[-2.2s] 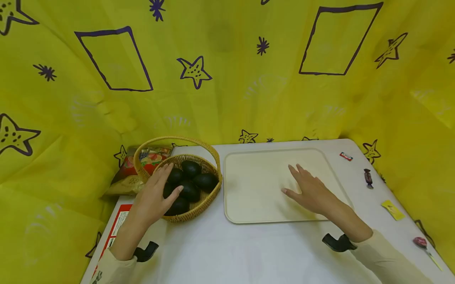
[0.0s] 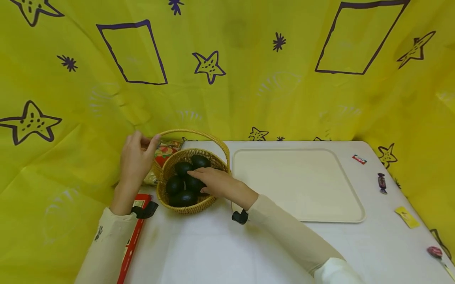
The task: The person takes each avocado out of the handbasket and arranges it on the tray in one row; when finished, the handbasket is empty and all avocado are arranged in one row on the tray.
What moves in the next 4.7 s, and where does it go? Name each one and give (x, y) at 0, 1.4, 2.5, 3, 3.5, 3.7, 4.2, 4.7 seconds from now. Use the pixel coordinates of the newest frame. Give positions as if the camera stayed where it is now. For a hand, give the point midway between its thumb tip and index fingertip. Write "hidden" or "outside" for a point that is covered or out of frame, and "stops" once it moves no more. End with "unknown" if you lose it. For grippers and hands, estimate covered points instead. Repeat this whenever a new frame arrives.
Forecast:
dark green avocado: (194, 183) (194, 185) (200, 184) (220, 186) (249, 179) (248, 176) (243, 176) (240, 177)
right hand: (199, 183) (199, 186) (202, 184) (227, 187) (255, 180) (255, 177) (249, 177) (244, 177)

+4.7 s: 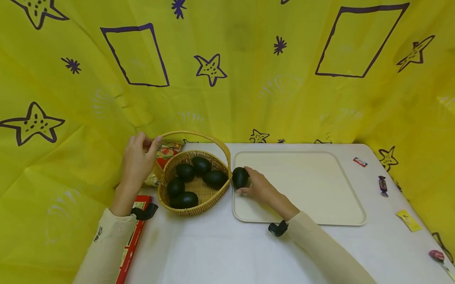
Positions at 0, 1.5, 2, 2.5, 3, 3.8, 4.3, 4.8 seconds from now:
dark green avocado: (184, 200) (184, 200) (184, 200) (181, 200) (185, 199) (194, 194) stops
right hand: (245, 179) (217, 191) (195, 191) (185, 199) (189, 199) (194, 193) (197, 197) (197, 198)

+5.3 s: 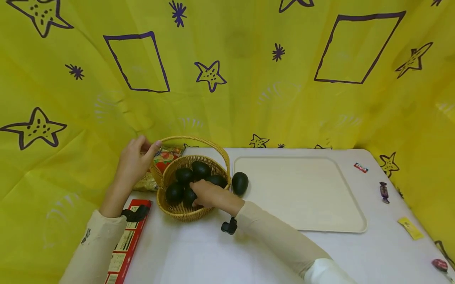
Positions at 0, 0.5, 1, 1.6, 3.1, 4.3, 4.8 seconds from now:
dark green avocado: (190, 198) (190, 189) (196, 194) (244, 185) (257, 182) stops
right hand: (193, 196) (193, 188) (201, 194) (250, 185) (261, 183) (264, 178) (244, 188)

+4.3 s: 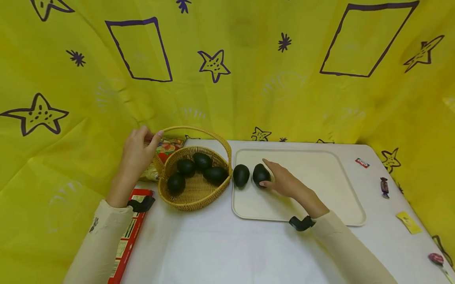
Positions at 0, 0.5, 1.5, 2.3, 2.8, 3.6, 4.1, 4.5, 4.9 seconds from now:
dark green avocado: (176, 184) (176, 184) (175, 184) (173, 185) (172, 185) (179, 183) (197, 177) (241, 174) (276, 170)
right hand: (265, 172) (246, 180) (182, 178) (179, 187) (177, 188) (182, 183) (200, 175) (247, 175) (282, 171)

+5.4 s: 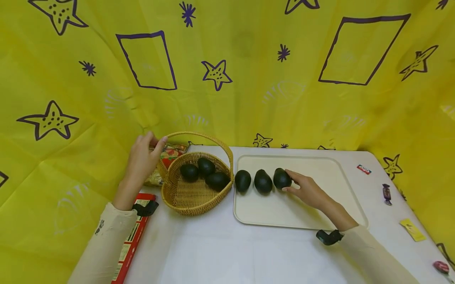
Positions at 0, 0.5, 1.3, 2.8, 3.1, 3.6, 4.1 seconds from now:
dark green avocado: (218, 181) (218, 181) (218, 181) (210, 178) (208, 180) (205, 187) (205, 188)
right hand: (288, 179) (286, 182) (283, 177) (211, 181) (216, 181) (207, 184) (209, 187)

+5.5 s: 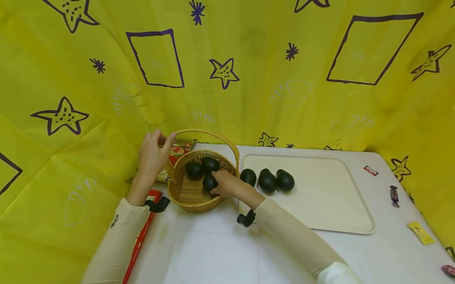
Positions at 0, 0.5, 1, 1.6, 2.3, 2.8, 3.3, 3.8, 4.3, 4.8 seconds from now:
dark green avocado: (210, 184) (216, 180) (247, 179) (302, 170) (308, 182) stops
right hand: (214, 182) (221, 180) (252, 180) (309, 172) (314, 183) (310, 184) (311, 185) (312, 179) (278, 174) (228, 190)

